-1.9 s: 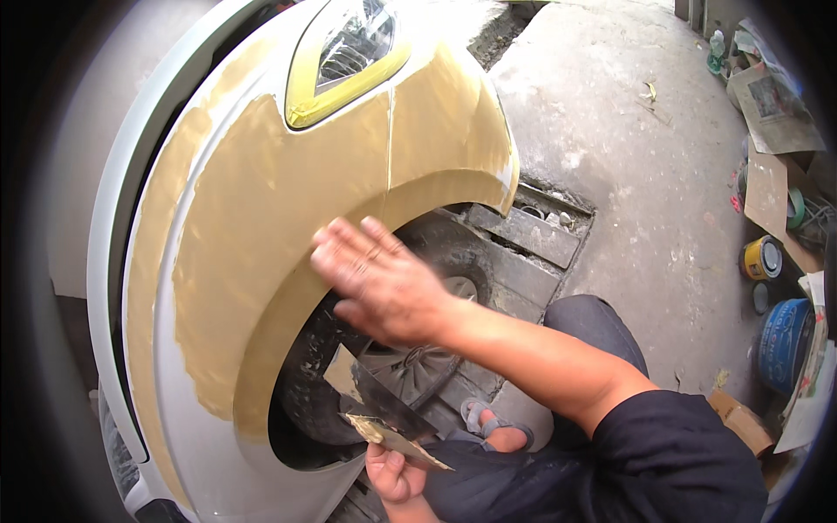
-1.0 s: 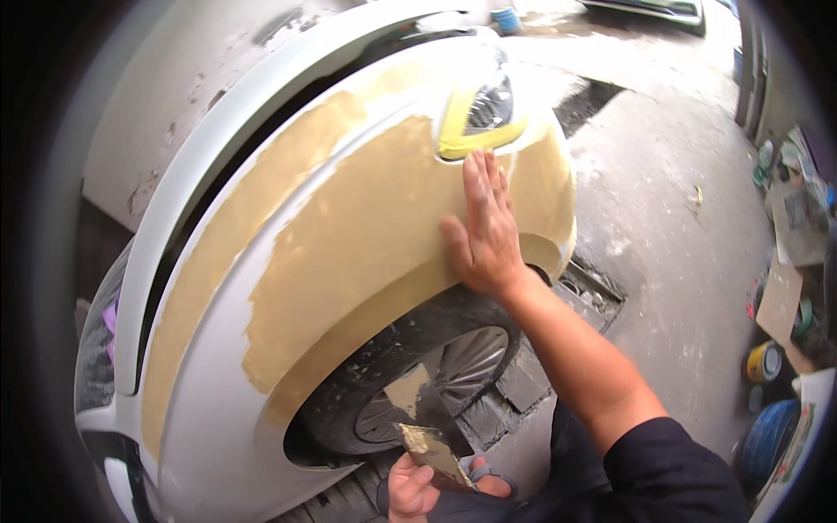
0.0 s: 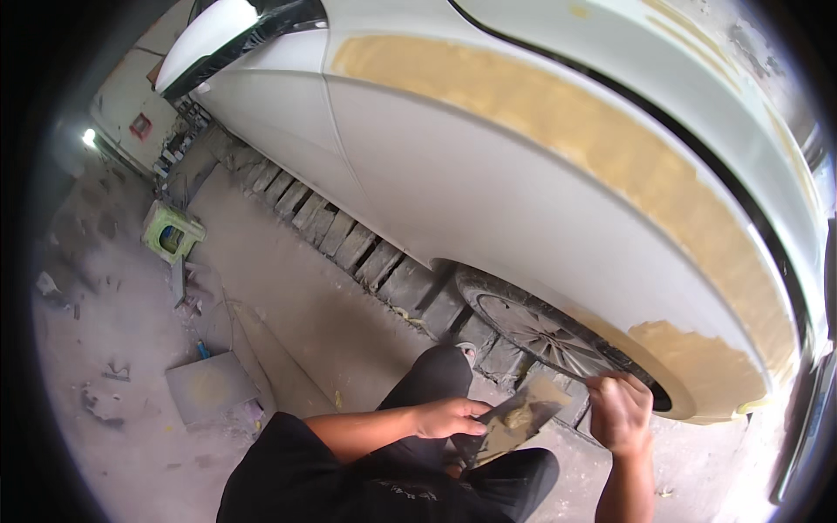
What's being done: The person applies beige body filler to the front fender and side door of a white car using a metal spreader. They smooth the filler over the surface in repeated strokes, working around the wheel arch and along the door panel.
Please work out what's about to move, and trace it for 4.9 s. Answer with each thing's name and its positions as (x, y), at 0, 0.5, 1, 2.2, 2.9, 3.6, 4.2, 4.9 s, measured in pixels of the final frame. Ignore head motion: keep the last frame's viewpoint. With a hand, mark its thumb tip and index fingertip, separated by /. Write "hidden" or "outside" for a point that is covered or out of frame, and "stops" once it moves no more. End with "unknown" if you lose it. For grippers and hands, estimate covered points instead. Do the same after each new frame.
wide metal filler palette: (507, 426) outside (87, 365) (63, 207) (90, 242) (103, 200) (114, 188) (129, 169)
small metal spreader: (544, 395) (543, 516) (104, 267) (79, 208) (66, 191) (110, 159) (123, 161) (162, 135)
left hand: (482, 432)/(502, 425) outside (81, 372)/(92, 337) (57, 233)/(66, 203) (86, 252)/(92, 238) (99, 208)/(103, 202) (111, 195)/(110, 196) (126, 171)/(128, 170)
right hand: (594, 389)/(594, 375) outside/(580, 485) (96, 309)/(114, 210) (83, 189)/(86, 179) (67, 192)/(64, 188) (112, 167)/(106, 167) (123, 166)/(120, 165) (159, 137)/(163, 137)

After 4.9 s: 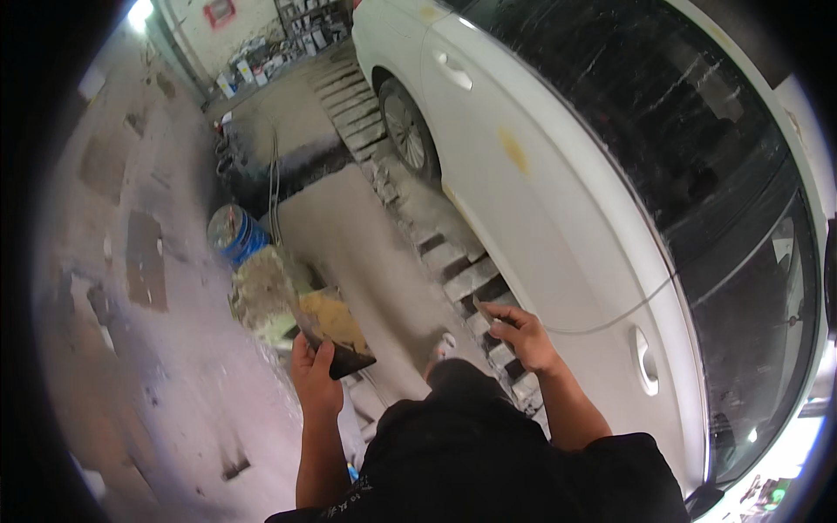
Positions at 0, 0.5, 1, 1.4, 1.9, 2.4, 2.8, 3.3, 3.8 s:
wide metal filler palette: (332, 332) (358, 182) (399, 127) (397, 139) (380, 156) (373, 155) (370, 156) stops
small metal spreader: (487, 314) (496, 235) (489, 214) (491, 176) (503, 155) (492, 160) (488, 157) (497, 149) (509, 162)
left hand: (325, 345)/(316, 323) (344, 182)/(351, 174) (392, 121)/(399, 121) (393, 132)/(400, 134) (378, 147)/(383, 150) (372, 147)/(377, 152) stops
right hand: (491, 332)/(482, 314) (495, 236)/(496, 228) (479, 217)/(491, 214) (473, 179)/(493, 173) (480, 154)/(494, 142) (470, 155)/(485, 144) (467, 151)/(482, 142) (470, 141)/(487, 134) (482, 156)/(498, 147)

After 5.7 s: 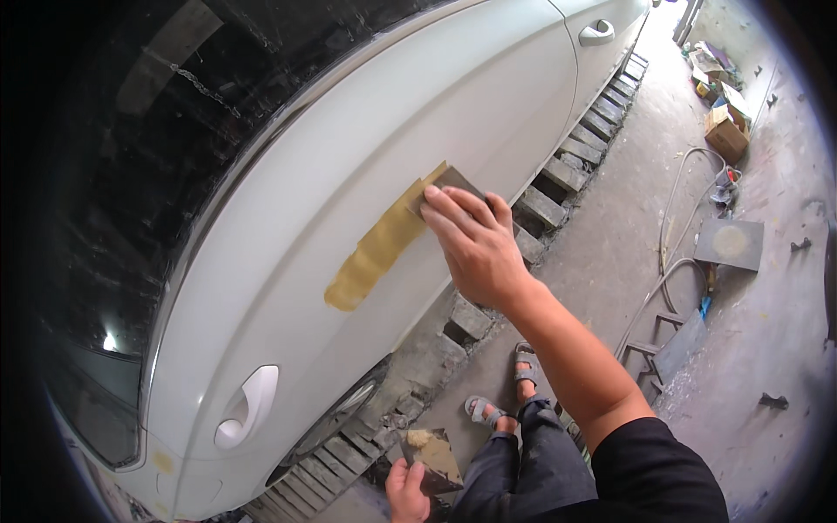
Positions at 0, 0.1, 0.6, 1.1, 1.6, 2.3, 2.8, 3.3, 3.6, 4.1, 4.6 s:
wide metal filler palette: (429, 459) (429, 459) (429, 454) (376, 381) (360, 424) (351, 449) (350, 446) (353, 448) (355, 446) (366, 435) (368, 431)
small metal spreader: (450, 195) (454, 212) (461, 190) (431, 384) (443, 177) (453, 204) (374, 312) (383, 286) (438, 244) (403, 269) (401, 276)
left hand: (416, 464)/(418, 454) (416, 464)/(418, 453) (416, 461)/(414, 447) (380, 403)/(364, 377) (361, 440)/(343, 413) (353, 465)/(333, 438) (352, 463)/(333, 436) (356, 463)/(337, 437) (359, 461)/(339, 434) (370, 453)/(350, 424) (372, 449)/(354, 422)
right hand: (452, 240)/(430, 213) (452, 248)/(431, 223) (460, 230)/(439, 203) (465, 426)/(442, 407) (440, 224)/(433, 182) (434, 253)/(428, 210) (373, 349)/(351, 321) (378, 327)/(367, 294) (427, 285)/(421, 247) (415, 306)/(402, 270) (412, 313)/(401, 281)

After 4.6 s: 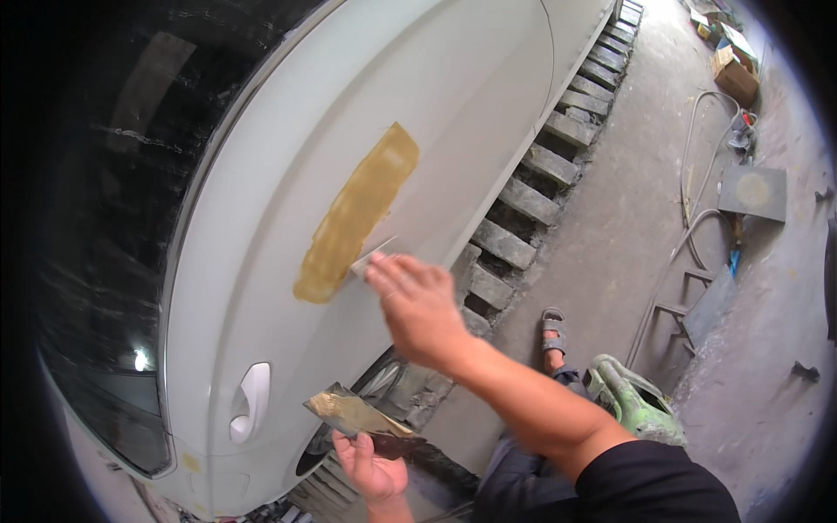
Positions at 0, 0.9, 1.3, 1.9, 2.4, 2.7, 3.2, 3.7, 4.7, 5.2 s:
wide metal filler palette: (361, 418) (353, 386) (356, 381) (357, 406) (356, 409) stops
small metal spreader: (377, 260) (435, 336) (435, 367) (402, 229) (396, 262) (402, 231) (421, 227) (390, 255) (386, 257) (385, 234)
left hand: (365, 437)/(348, 410) (358, 409)/(336, 383) (367, 406)/(345, 385) (364, 426)/(342, 405) stops
right hand: (394, 296)/(376, 265) (451, 375)/(429, 353) (449, 402)/(425, 393) (402, 270)/(379, 258) (392, 301)/(370, 287) (407, 274)/(382, 261) (414, 265)/(391, 253) (390, 300)/(367, 284) (384, 300)/(358, 269) (388, 283)/(367, 245)

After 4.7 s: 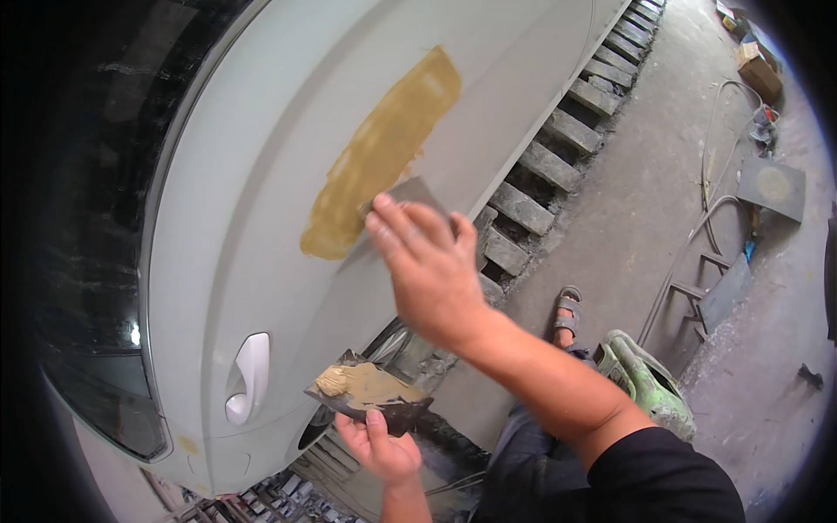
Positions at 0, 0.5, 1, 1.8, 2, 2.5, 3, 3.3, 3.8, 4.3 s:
wide metal filler palette: (370, 391) (375, 390) (377, 390) (378, 390) (380, 388) (378, 387) (381, 382) (384, 364) (374, 341) (320, 363)
small metal spreader: (412, 208) (412, 180) (435, 148) (427, 212) (428, 224) (454, 191) (459, 230) (476, 351) (506, 312) (358, 376)
left hand: (373, 414)/(349, 387) (378, 413)/(352, 383) (383, 415)/(355, 383) (384, 416)/(357, 385) (386, 415)/(359, 384) (384, 412)/(359, 382) (386, 407)/(362, 373) (388, 388)/(361, 353) (397, 393)/(358, 348) (359, 429)/(333, 385)
right hand: (407, 259)/(378, 221) (413, 238)/(390, 192) (444, 215)/(418, 176) (416, 264)/(393, 243) (416, 267)/(391, 248) (447, 228)/(422, 211) (474, 287)/(448, 259) (497, 386)/(476, 370) (528, 375)/(491, 360) (410, 449)/(351, 438)

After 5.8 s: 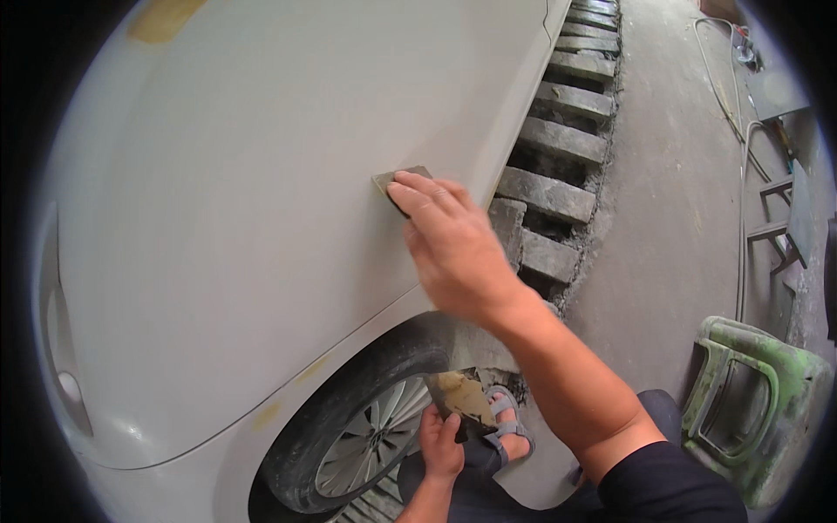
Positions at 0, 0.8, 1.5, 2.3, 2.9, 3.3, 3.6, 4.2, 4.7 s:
wide metal filler palette: (460, 400) (449, 405) (417, 395) (374, 397) (370, 401) (375, 399) (384, 388) (391, 379) (409, 392)
small metal spreader: (404, 188) (408, 173) (421, 229) (418, 187) (377, 212) (406, 179) (425, 279) (462, 346) (482, 298)
left hand: (454, 417)/(446, 398) (444, 422)/(434, 398) (419, 413)/(402, 388) (380, 419)/(354, 387) (374, 423)/(350, 395) (380, 421)/(354, 393) (385, 410)/(364, 382) (403, 407)/(377, 386) (411, 419)/(396, 397)
right hand: (417, 225)/(402, 186) (423, 222)/(398, 183) (438, 286)/(412, 254) (427, 231)/(393, 221) (392, 259)/(370, 222) (410, 226)/(396, 187) (450, 321)/(427, 287) (487, 390)/(463, 380) (490, 326)/(473, 311)

